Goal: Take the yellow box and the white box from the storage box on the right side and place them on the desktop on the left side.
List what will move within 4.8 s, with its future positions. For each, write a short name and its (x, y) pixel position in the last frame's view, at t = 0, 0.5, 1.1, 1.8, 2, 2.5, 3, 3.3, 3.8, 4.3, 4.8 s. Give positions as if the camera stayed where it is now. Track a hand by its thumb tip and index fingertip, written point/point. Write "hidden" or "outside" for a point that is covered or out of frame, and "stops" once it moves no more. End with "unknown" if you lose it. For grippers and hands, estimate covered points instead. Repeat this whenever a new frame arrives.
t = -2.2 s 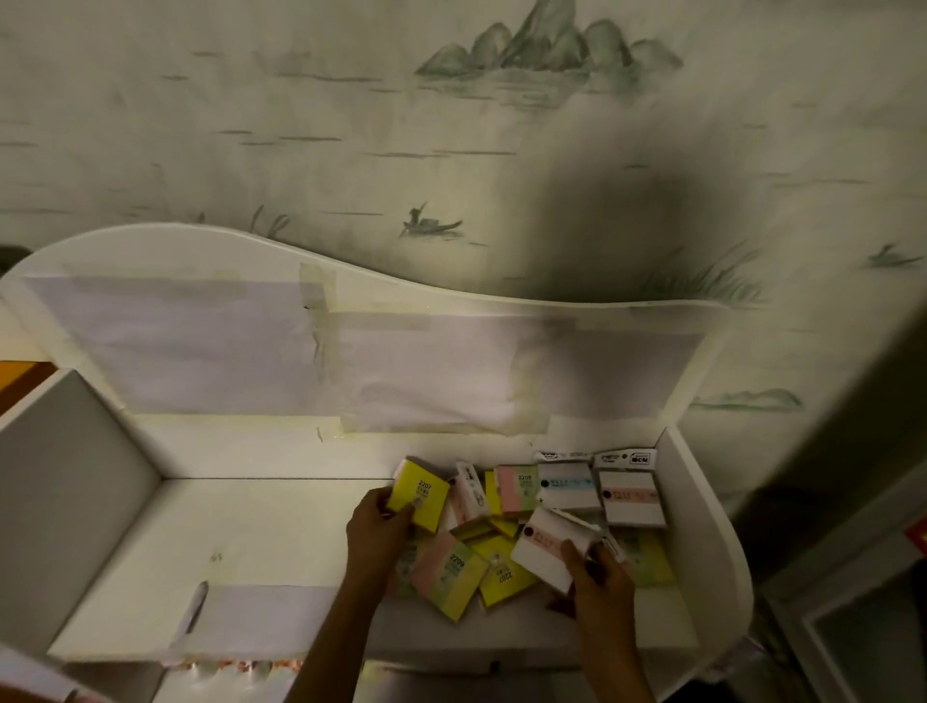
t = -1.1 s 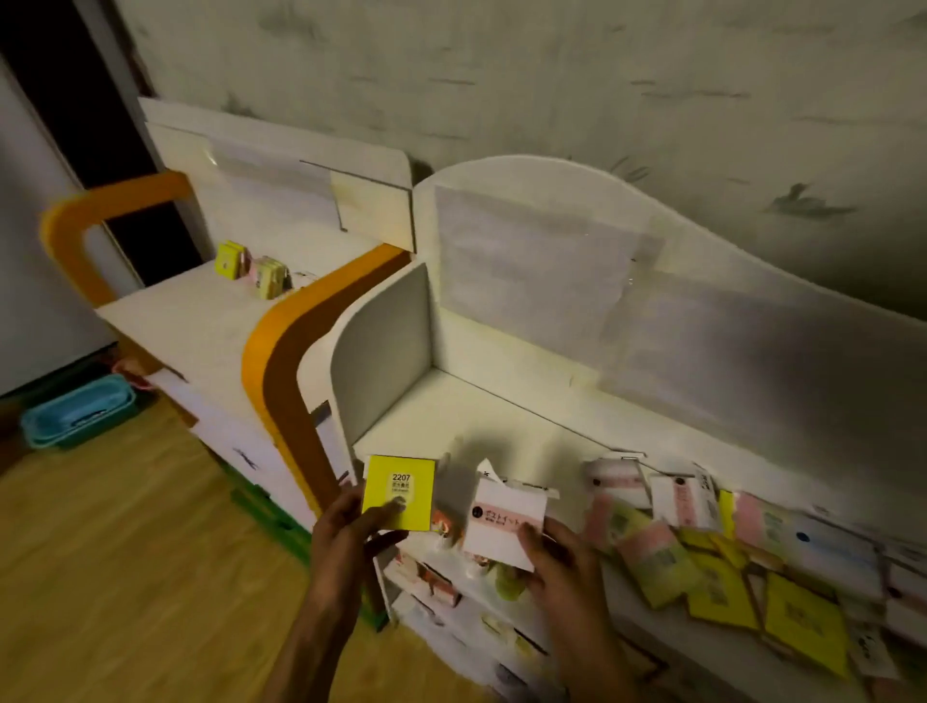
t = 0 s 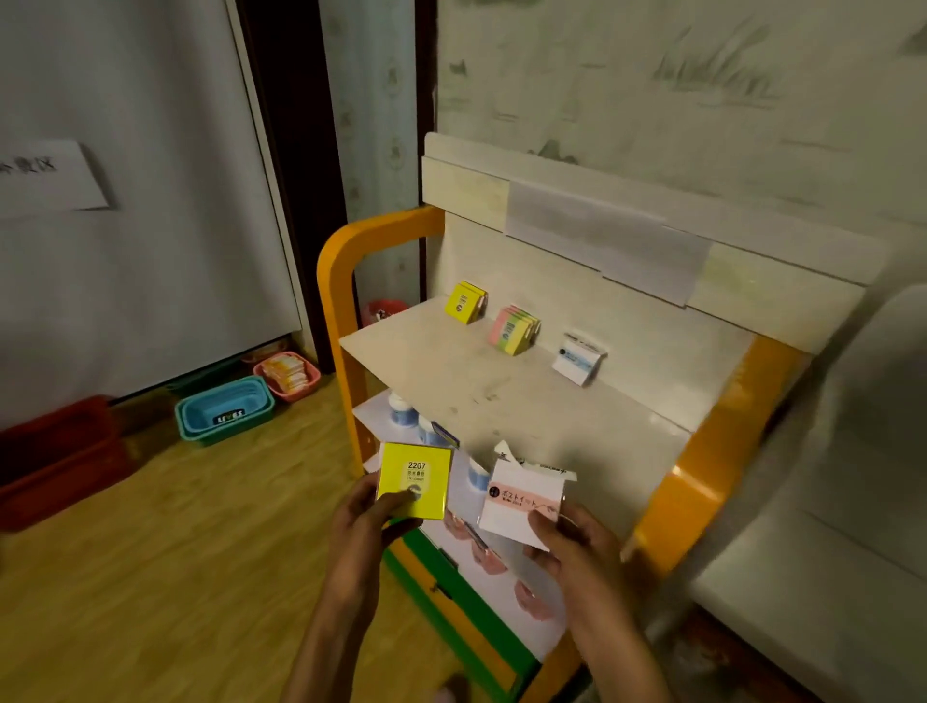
yellow box: (414, 481) (392, 336) (438, 309) (458, 307) stops
white box with pink stripe: (523, 502) (498, 356) (524, 339) (521, 347) (524, 349) (532, 352) (539, 360) (583, 376) (633, 387) stops
left hand: (406, 495)/(408, 476) (382, 342)/(386, 334) (432, 307)/(432, 307) (451, 303)/(446, 304) (450, 301)/(446, 304) (451, 297)/(443, 297) (466, 332)/(475, 328) (481, 350)/(492, 343) (507, 366)/(519, 357) (509, 371)/(519, 365) (513, 371)/(523, 365)
right hand: (529, 520)/(535, 502) (502, 366)/(507, 357) (525, 345)/(534, 343) (520, 354)/(531, 354) (523, 356)/(535, 358) (531, 361)/(542, 361) (540, 367)/(551, 366) (581, 384)/(596, 385) (634, 398)/(648, 386) (638, 399)/(654, 391) (636, 403)/(652, 395)

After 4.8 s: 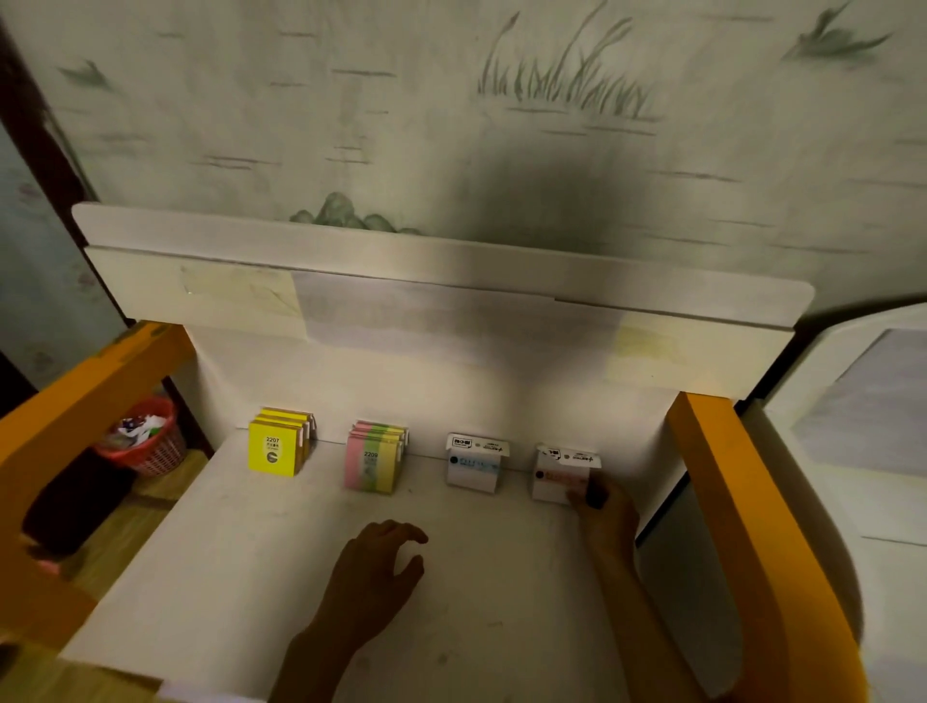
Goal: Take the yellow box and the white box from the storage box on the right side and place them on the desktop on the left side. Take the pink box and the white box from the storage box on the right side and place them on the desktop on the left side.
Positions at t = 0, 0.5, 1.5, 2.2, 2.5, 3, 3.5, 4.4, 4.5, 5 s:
left hand: (424, 552)/(431, 530) (427, 596)/(427, 568) outside outside outside outside outside outside outside outside
right hand: (570, 494)/(579, 472) (521, 562)/(525, 532) outside outside outside outside outside outside outside outside

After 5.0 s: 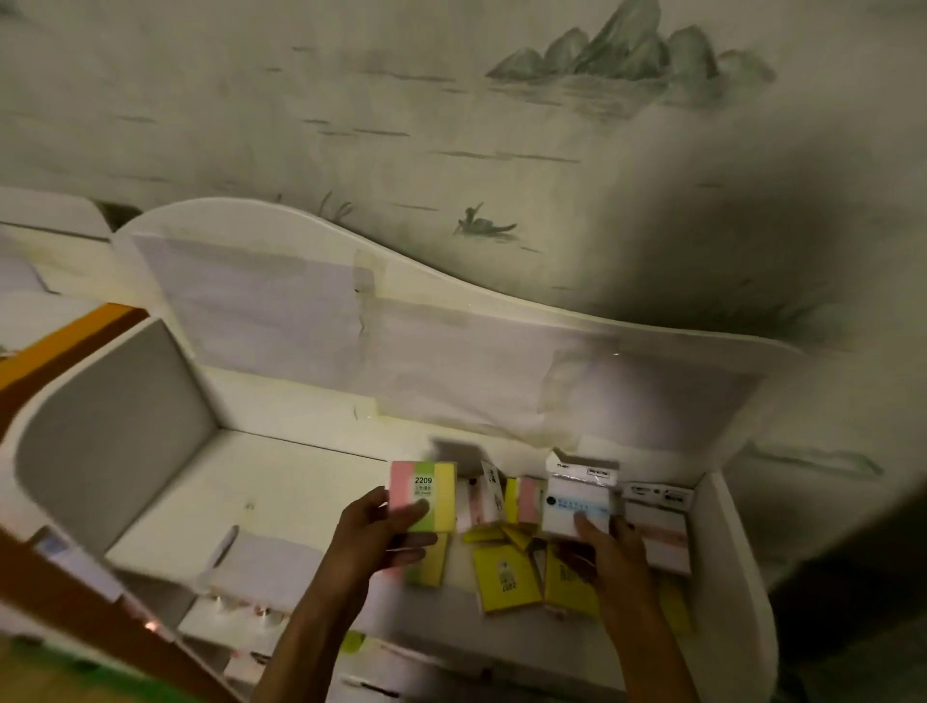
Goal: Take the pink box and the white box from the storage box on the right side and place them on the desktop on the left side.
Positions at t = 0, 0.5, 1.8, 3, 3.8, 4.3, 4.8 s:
pink, green and yellow box: (422, 496) (271, 538) outside outside outside stops
white box with blue stripe: (577, 504) (414, 517) outside outside outside (14, 383) (32, 380)
left hand: (427, 510)/(424, 499) (268, 551)/(272, 532) outside outside outside outside outside
right hand: (571, 521)/(576, 511) (422, 532)/(417, 514) outside outside outside (9, 397)/(29, 377) (24, 393)/(51, 377)

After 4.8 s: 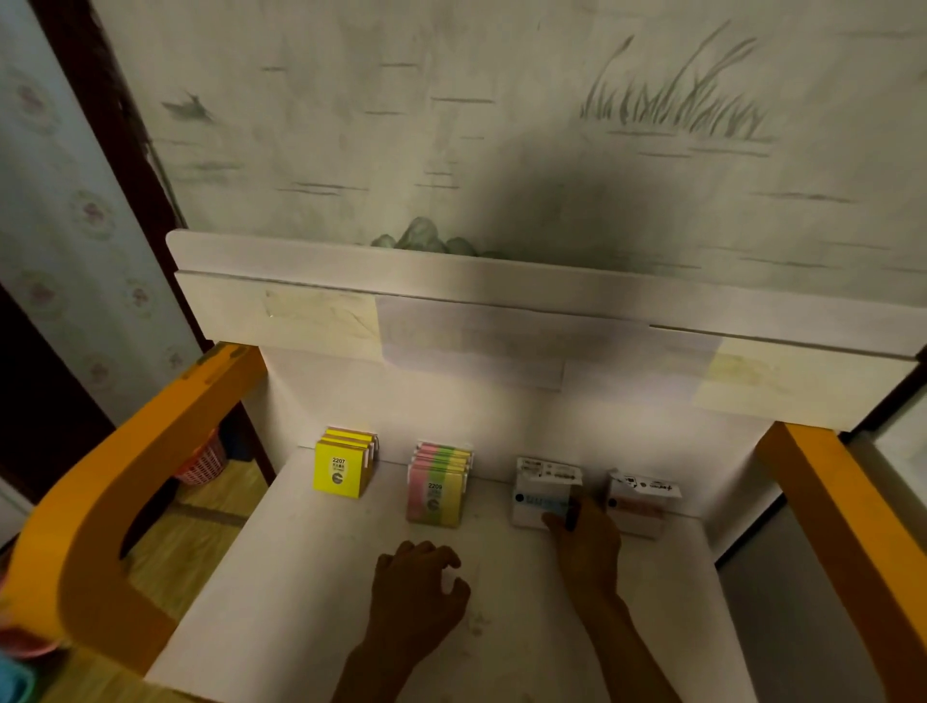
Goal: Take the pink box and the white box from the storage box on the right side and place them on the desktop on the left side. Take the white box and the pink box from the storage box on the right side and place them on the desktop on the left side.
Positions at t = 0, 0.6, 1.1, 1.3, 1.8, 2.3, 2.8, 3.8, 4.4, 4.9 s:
left hand: (468, 571)/(462, 552) (471, 584)/(473, 560) (565, 644)/(581, 596) outside/(661, 669) outside outside outside outside outside outside
right hand: (544, 517)/(560, 493) (560, 542)/(581, 523) (610, 668)/(632, 624) outside/(693, 701) outside unknown

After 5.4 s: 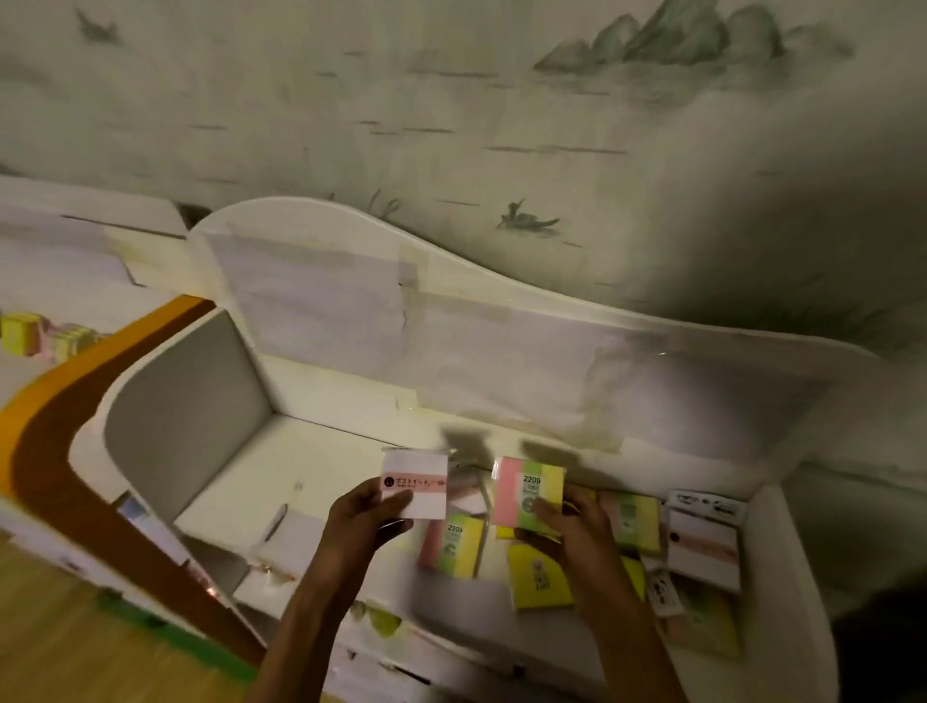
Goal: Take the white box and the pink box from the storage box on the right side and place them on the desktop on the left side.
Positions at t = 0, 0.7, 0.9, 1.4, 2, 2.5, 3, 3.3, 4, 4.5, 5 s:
white box with pink stripe: (414, 483) (52, 528) outside outside outside outside outside outside outside (37, 373) (157, 378)
pink, green and yellow box: (527, 494) (180, 532) (43, 540) outside outside (46, 370) (44, 361) stops
left hand: (406, 500)/(411, 487) (22, 551)/(39, 526) outside outside outside outside outside outside outside (0, 369)/(21, 356) (23, 396)/(48, 375)
right hand: (530, 508)/(531, 491) (160, 547)/(174, 523) (14, 556)/(36, 524) outside outside (20, 376)/(44, 363) (27, 361)/(34, 355) (25, 356)/(30, 351) outside (35, 376)/(47, 367) (154, 380)/(167, 367)

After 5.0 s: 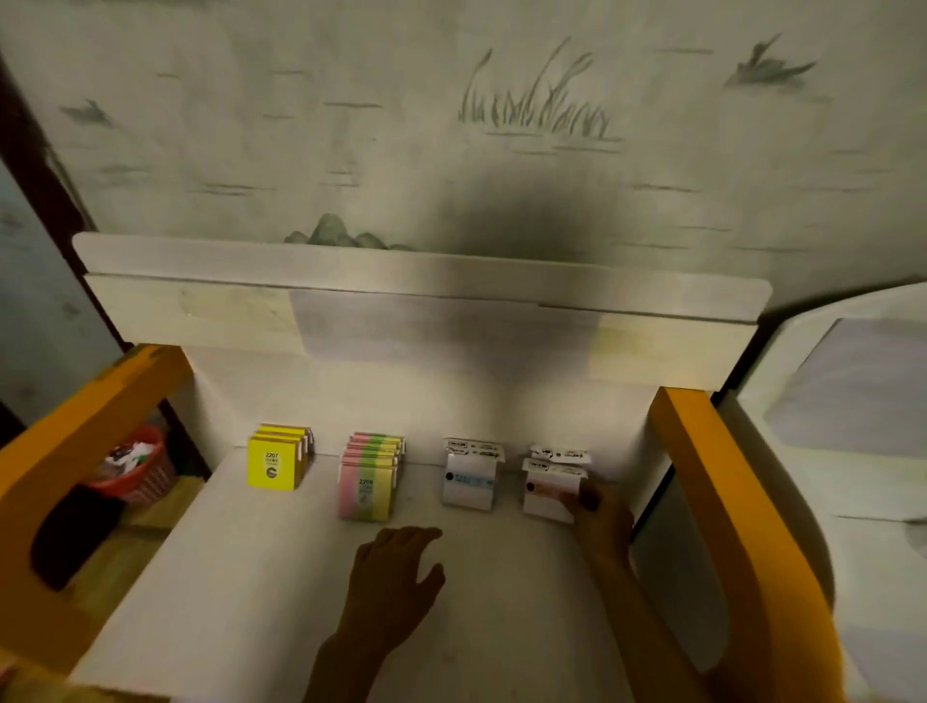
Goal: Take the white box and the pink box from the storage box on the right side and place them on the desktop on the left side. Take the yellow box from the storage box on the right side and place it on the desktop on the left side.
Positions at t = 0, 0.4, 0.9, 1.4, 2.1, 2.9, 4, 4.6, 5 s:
left hand: (445, 557)/(442, 517) (432, 552)/(426, 513) (432, 546)/(427, 505) (454, 565)/(460, 522) outside outside outside outside outside
right hand: (560, 494)/(566, 474) (565, 485)/(572, 469) (571, 488)/(576, 472) (524, 570)/(536, 535) outside outside outside outside outside

